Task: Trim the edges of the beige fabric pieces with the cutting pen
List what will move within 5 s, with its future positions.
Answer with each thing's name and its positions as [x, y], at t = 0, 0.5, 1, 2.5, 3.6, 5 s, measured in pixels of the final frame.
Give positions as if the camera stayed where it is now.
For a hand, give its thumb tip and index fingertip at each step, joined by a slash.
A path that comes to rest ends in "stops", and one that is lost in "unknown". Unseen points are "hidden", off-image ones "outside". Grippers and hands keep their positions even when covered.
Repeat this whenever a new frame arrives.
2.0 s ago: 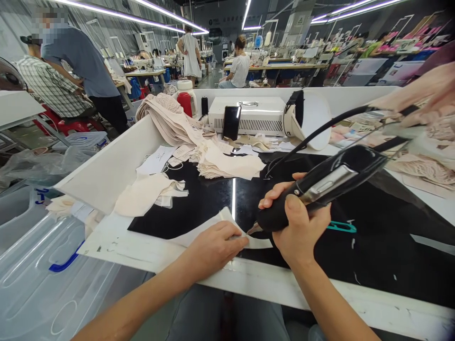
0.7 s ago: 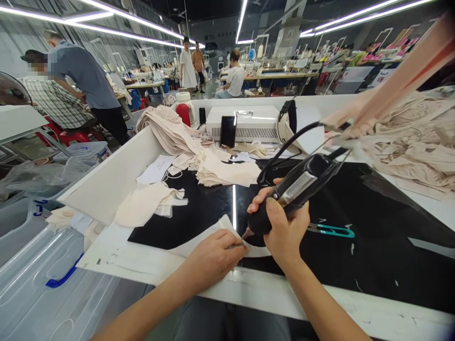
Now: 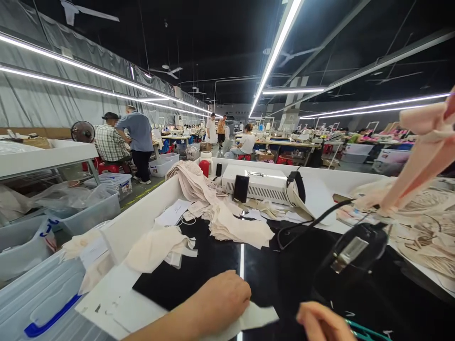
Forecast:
beige fabric piece: [245, 317] [241, 269] [241, 222] [242, 229] stops
beige fabric piece: [155, 248] [155, 248] [155, 248] [161, 250] [196, 276] [203, 333]
left hand: [246, 301]/[243, 305] [234, 223]/[238, 218] [223, 204]/[228, 201] [172, 234]/[169, 239] [206, 260]/[201, 268] [218, 287]/[210, 301]

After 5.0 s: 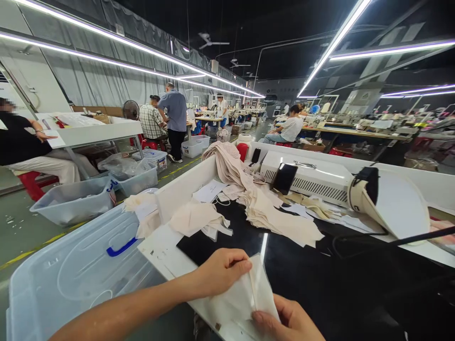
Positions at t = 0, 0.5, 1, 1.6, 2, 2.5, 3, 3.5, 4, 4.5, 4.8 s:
beige fabric piece: [243, 301] [270, 271] [278, 281] [273, 285] [269, 285] [267, 283] [272, 280] [266, 275] stops
left hand: [254, 267]/[243, 276] [280, 263]/[274, 268] outside/[274, 304] [275, 334]/[268, 304] [259, 312]/[252, 297] [257, 280]/[252, 284] [280, 306]/[280, 296] [280, 310]/[281, 297] [282, 310]/[283, 298] [291, 332]/[289, 325] [300, 328]/[292, 331]

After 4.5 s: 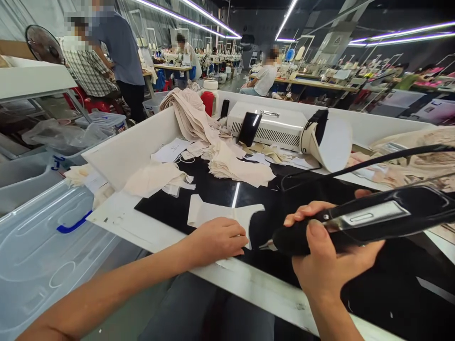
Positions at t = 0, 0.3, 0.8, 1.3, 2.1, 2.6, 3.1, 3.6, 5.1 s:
black corded cutting pen: [363, 221] [358, 227] [326, 215] [320, 220] [307, 220] [302, 219] [302, 218] [307, 216] [311, 219]
left hand: [242, 249]/[241, 245] [248, 244]/[243, 248] [249, 245]/[245, 247] [247, 236]/[245, 238] [244, 246]/[247, 246] [245, 245]/[247, 245] [243, 243]/[245, 245] stops
right hand: [301, 209]/[354, 195] [302, 217]/[350, 197] [294, 214]/[340, 195] [292, 214]/[342, 196] [292, 214]/[343, 197] [292, 214]/[342, 197] [291, 212]/[343, 196] [294, 209]/[346, 194] [285, 217]/[331, 199]

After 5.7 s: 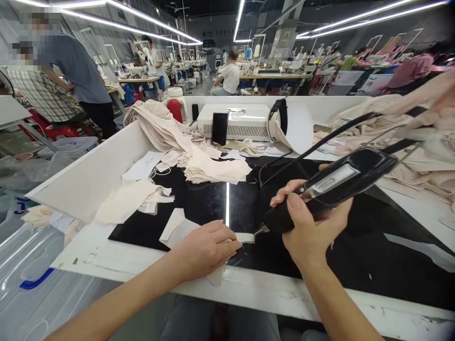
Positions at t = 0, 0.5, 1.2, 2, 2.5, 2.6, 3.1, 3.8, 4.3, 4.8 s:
black corded cutting pen: [328, 188] [317, 189] [317, 188] [324, 189] [322, 193] [325, 194] [329, 191] [325, 185] [326, 189] [311, 194]
left hand: [236, 248]/[239, 248] [242, 241]/[244, 239] [241, 240]/[243, 237] [241, 241]/[243, 238] [237, 239]/[243, 237] [235, 240]/[238, 240] stops
right hand: [280, 189]/[313, 183] [271, 193]/[302, 187] [271, 191]/[300, 185] [276, 191]/[305, 189] [274, 197]/[304, 196] [274, 198]/[306, 197] [278, 192]/[313, 185] [274, 188]/[311, 175] [276, 192]/[313, 176] [267, 198]/[305, 176]

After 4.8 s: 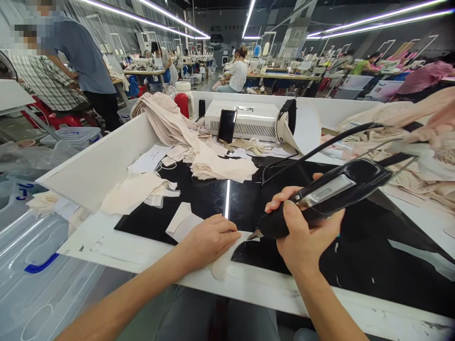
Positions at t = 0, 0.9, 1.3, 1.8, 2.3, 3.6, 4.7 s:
black corded cutting pen: [325, 195] [338, 198] [345, 213] [341, 212] [320, 191] [311, 187] [290, 184]
beige fabric piece: [197, 226] [203, 230] [211, 220] stops
left hand: [238, 237]/[240, 238] [215, 245]/[230, 250] [216, 232]/[227, 239] [247, 278]/[243, 240] [248, 279]/[244, 240] [237, 268]/[235, 238] [231, 253]/[232, 236]
right hand: [278, 197]/[319, 177] [285, 197]/[322, 188] [284, 208]/[331, 196] [285, 208]/[330, 193] [272, 192]/[310, 182] [265, 189]/[301, 178] [252, 182]/[284, 176]

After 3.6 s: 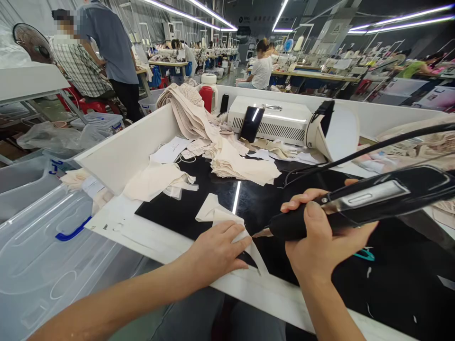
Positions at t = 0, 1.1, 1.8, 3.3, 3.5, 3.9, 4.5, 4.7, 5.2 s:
black corded cutting pen: [359, 201] [330, 193] [382, 213] [360, 226] [359, 226] [355, 229] [343, 227] [338, 218] [330, 214]
left hand: [247, 270]/[249, 240] [243, 255]/[245, 238] [230, 235]/[227, 235] [240, 255]/[246, 257] [240, 251]/[245, 250] [239, 251]/[242, 249] [241, 253]/[244, 249] [241, 254]/[245, 249] [243, 262]/[247, 249]
right hand: [299, 196]/[344, 189] [283, 185]/[319, 183] [317, 204]/[369, 199] [298, 216]/[348, 204] [298, 217]/[348, 203] [299, 218]/[350, 203] [309, 214]/[359, 199] [306, 205]/[353, 192] [297, 202]/[342, 190]

